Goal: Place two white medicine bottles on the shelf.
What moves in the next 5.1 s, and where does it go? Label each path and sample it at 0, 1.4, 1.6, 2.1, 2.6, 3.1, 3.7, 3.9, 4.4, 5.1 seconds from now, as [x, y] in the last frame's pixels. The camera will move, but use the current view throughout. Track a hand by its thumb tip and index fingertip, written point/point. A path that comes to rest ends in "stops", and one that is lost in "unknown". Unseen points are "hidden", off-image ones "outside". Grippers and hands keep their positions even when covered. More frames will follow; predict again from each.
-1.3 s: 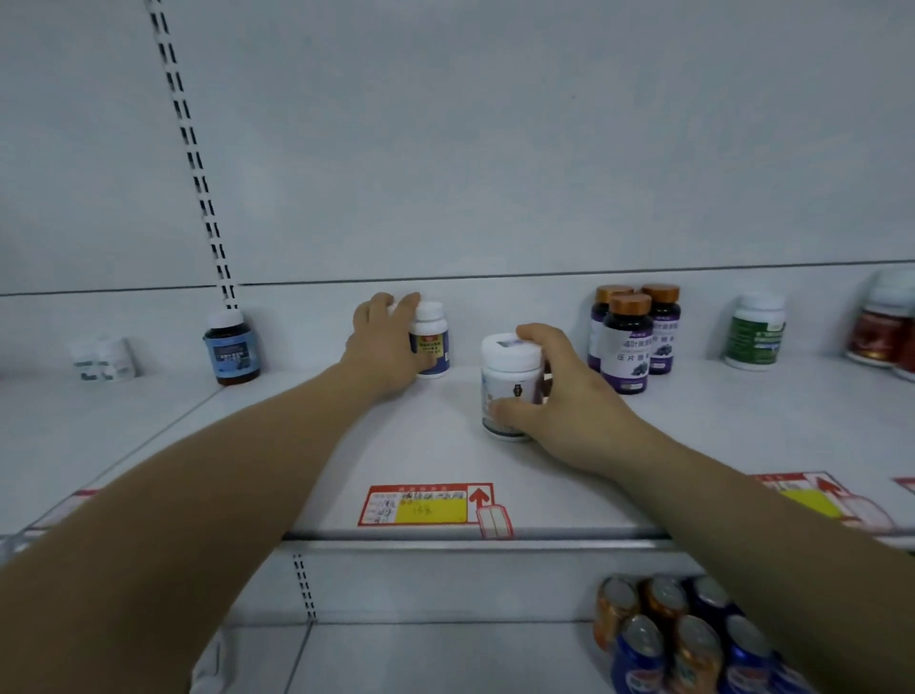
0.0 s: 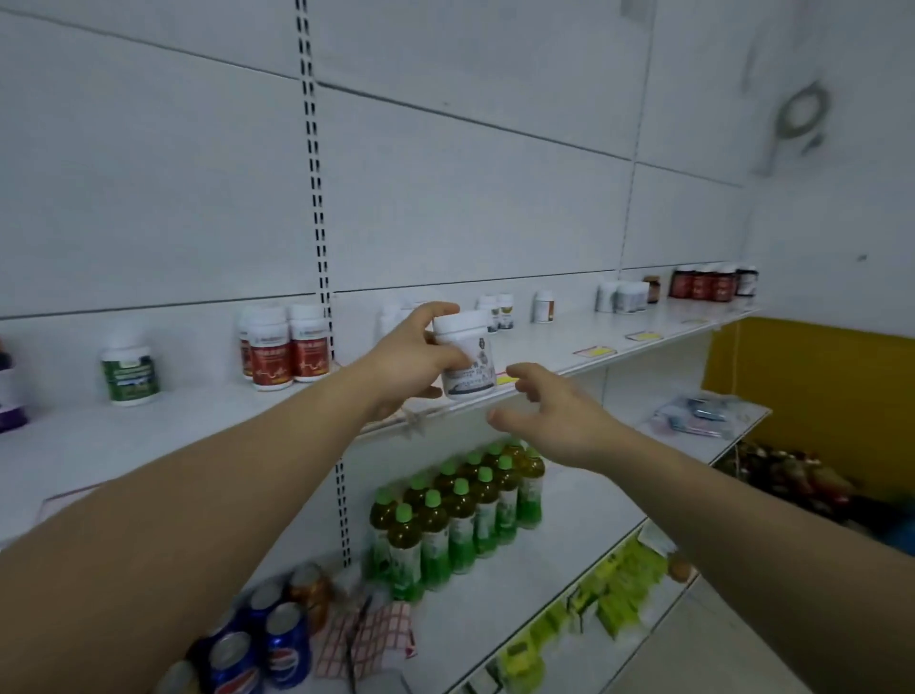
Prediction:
wide white jar with pale label: [465, 352] [678, 296] [674, 294] [666, 295] hidden hidden hidden hidden hidden hidden
left hand: [465, 360]/[463, 310] [660, 307]/[641, 285] [658, 304]/[636, 285] [654, 302]/[631, 295] [663, 317]/[631, 306] [607, 497]/[545, 472] outside unknown
right hand: [483, 405]/[502, 358] [662, 313]/[653, 309] [660, 314]/[648, 311] [660, 315]/[648, 311] [654, 292]/[640, 281] [568, 421]/[497, 380] outside outside unknown

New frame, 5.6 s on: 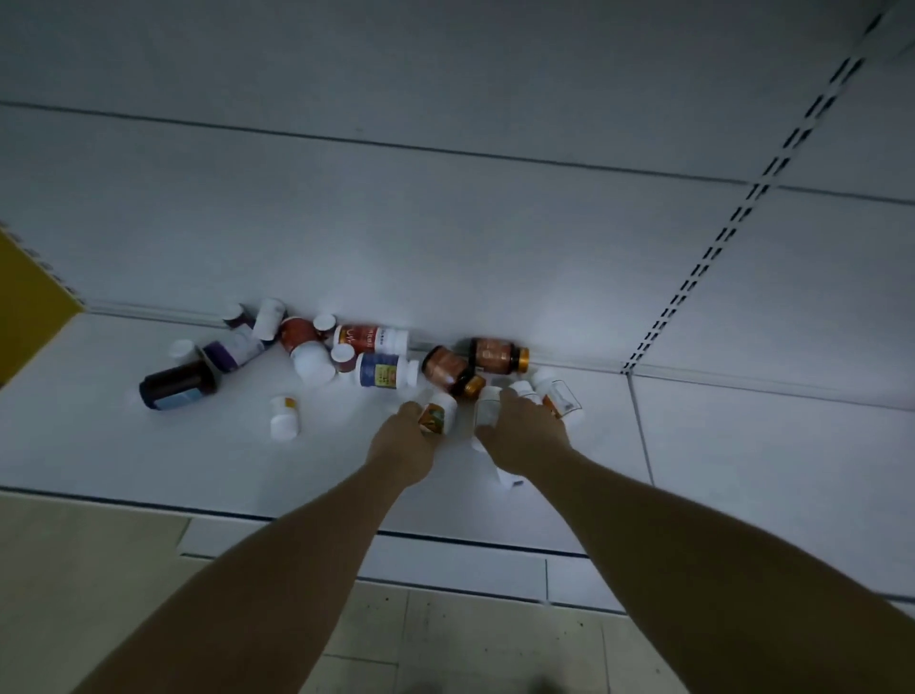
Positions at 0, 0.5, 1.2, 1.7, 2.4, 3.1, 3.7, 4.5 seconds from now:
white bottle with orange and green label: [436, 415] [353, 424] outside hidden hidden hidden hidden outside
white bottle with orange and green label: [488, 411] [467, 417] hidden hidden hidden hidden hidden outside
left hand: [438, 428]/[419, 409] [359, 455]/[359, 399] outside unknown
right hand: [478, 420]/[502, 395] [476, 415]/[462, 399] unknown

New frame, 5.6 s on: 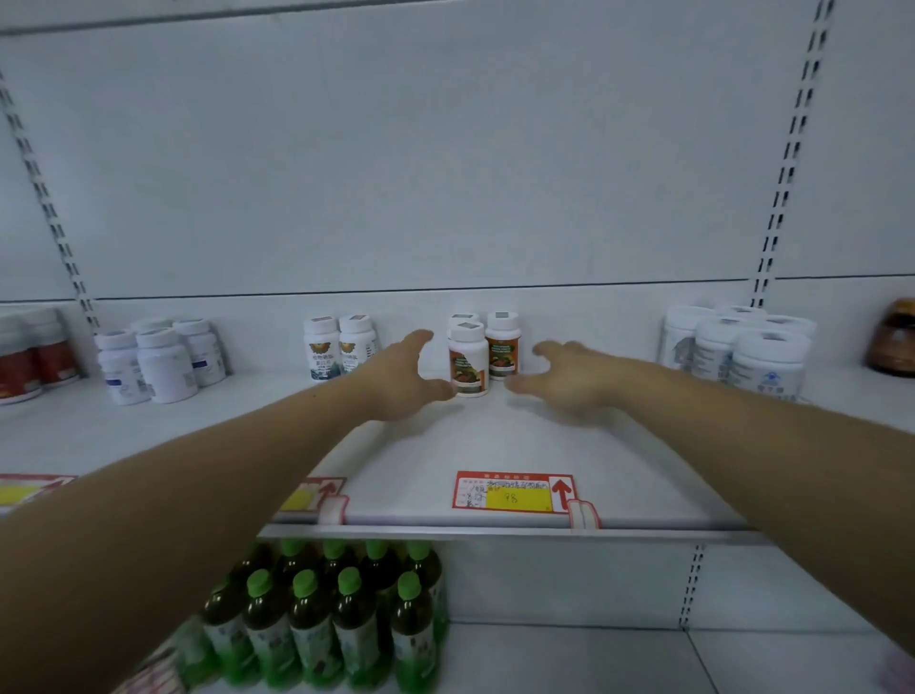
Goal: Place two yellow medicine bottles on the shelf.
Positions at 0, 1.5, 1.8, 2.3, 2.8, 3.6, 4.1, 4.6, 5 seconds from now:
left hand: [458, 384]/[429, 328] outside outside outside outside outside outside outside outside
right hand: [499, 379]/[532, 346] outside outside outside outside outside outside outside outside

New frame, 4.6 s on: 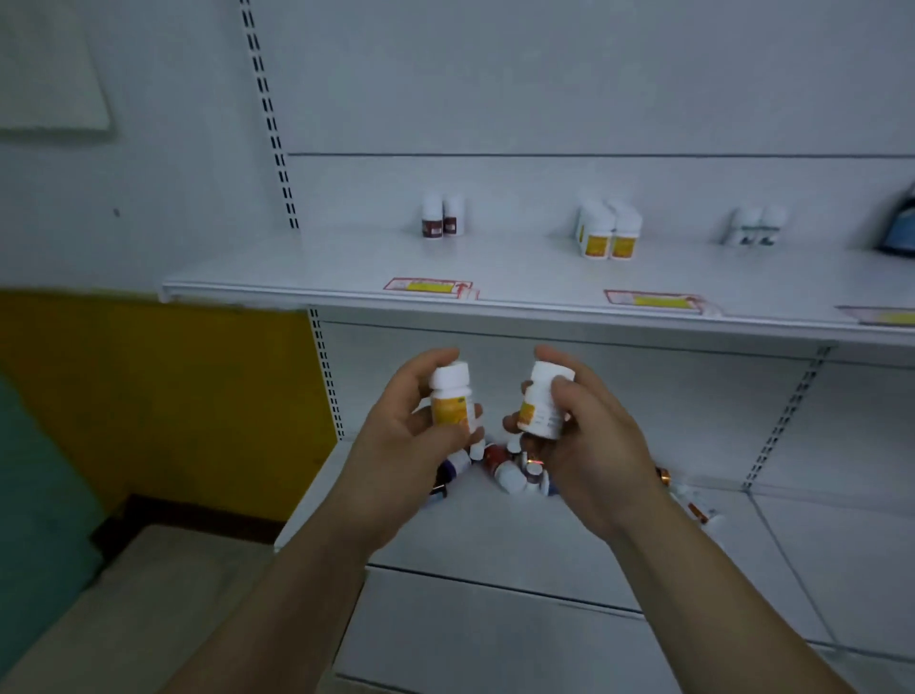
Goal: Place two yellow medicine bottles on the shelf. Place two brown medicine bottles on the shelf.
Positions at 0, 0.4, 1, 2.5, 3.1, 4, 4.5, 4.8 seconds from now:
small white bottle with yellow label: [452, 399] [542, 343] [587, 251] hidden [602, 241] stops
small white bottle with yellow label: [545, 399] [641, 352] [659, 236] hidden [632, 242] stops
large white bottle with red label: [503, 467] [503, 467] [503, 467] [503, 467] [503, 467] [503, 467] [495, 479] [496, 504]
left hand: [471, 422]/[464, 355] [551, 369]/[536, 269] [599, 265]/[597, 223] [536, 292]/[507, 253] [383, 533]/[380, 477] [429, 511]/[413, 460] [427, 506]/[414, 484] [441, 513]/[439, 490]
right hand: [546, 380]/[534, 349] [620, 341]/[624, 287] [647, 227]/[659, 200] [538, 228]/[547, 192] [397, 426]/[410, 376] [493, 492]/[502, 456] [498, 483]/[510, 464] [483, 502]/[496, 473]

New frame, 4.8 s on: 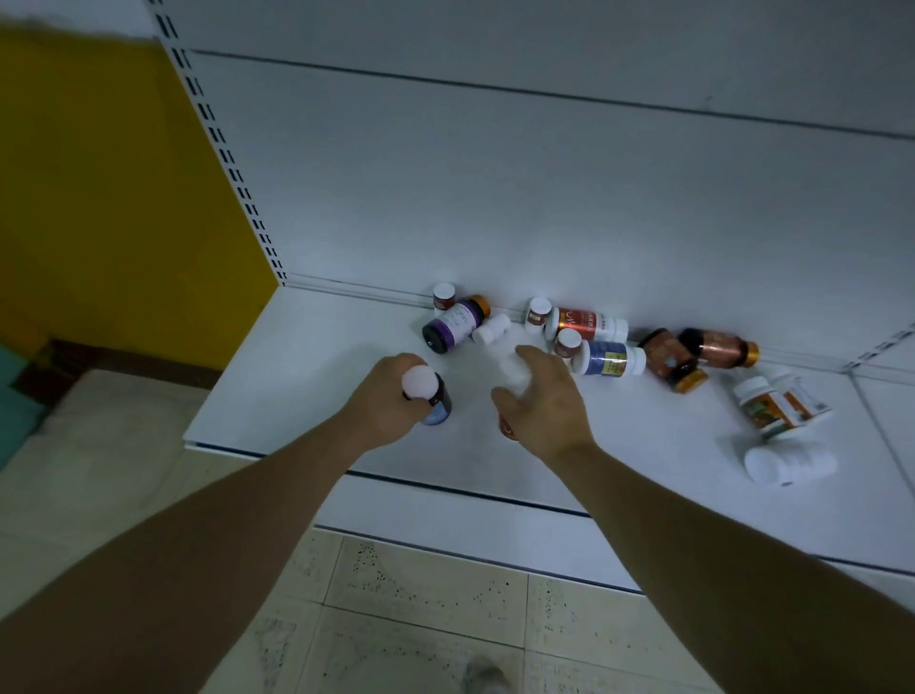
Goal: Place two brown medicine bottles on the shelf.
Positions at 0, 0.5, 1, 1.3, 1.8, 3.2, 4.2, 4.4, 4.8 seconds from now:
brown bottle with blue label and white cap: [427, 395] [392, 421] hidden hidden hidden hidden outside outside outside
large white bottle with red label: [512, 389] [582, 454] hidden hidden hidden hidden hidden hidden hidden
left hand: [430, 403]/[427, 369] [348, 373]/[422, 390] unknown
right hand: [496, 391]/[517, 348] [611, 426]/[559, 390] unknown

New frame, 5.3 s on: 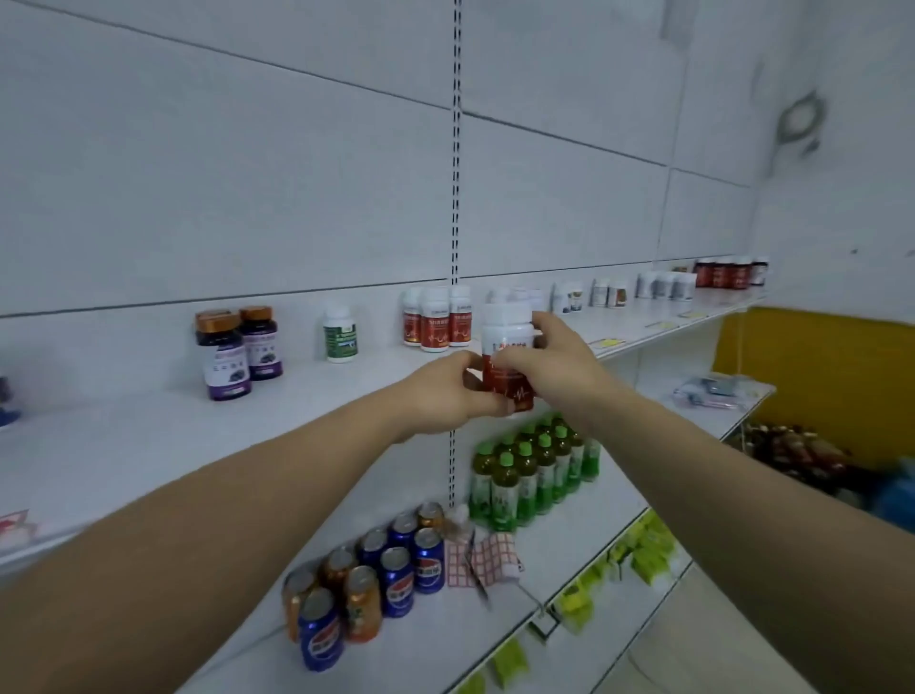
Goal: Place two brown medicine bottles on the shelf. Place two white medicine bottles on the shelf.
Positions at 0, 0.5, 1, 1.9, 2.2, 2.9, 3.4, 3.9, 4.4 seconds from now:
large white bottle with red label: [506, 356] [493, 323] [475, 318] [480, 321] [480, 321] hidden hidden hidden hidden
left hand: [515, 407]/[498, 375] [493, 371]/[451, 363] [503, 364]/[447, 359] [503, 363]/[444, 356] [467, 352]/[420, 328] unknown
right hand: [490, 351]/[499, 319] [474, 327]/[484, 302] [453, 325]/[455, 301] [463, 307]/[463, 285] [447, 296]/[430, 264] unknown

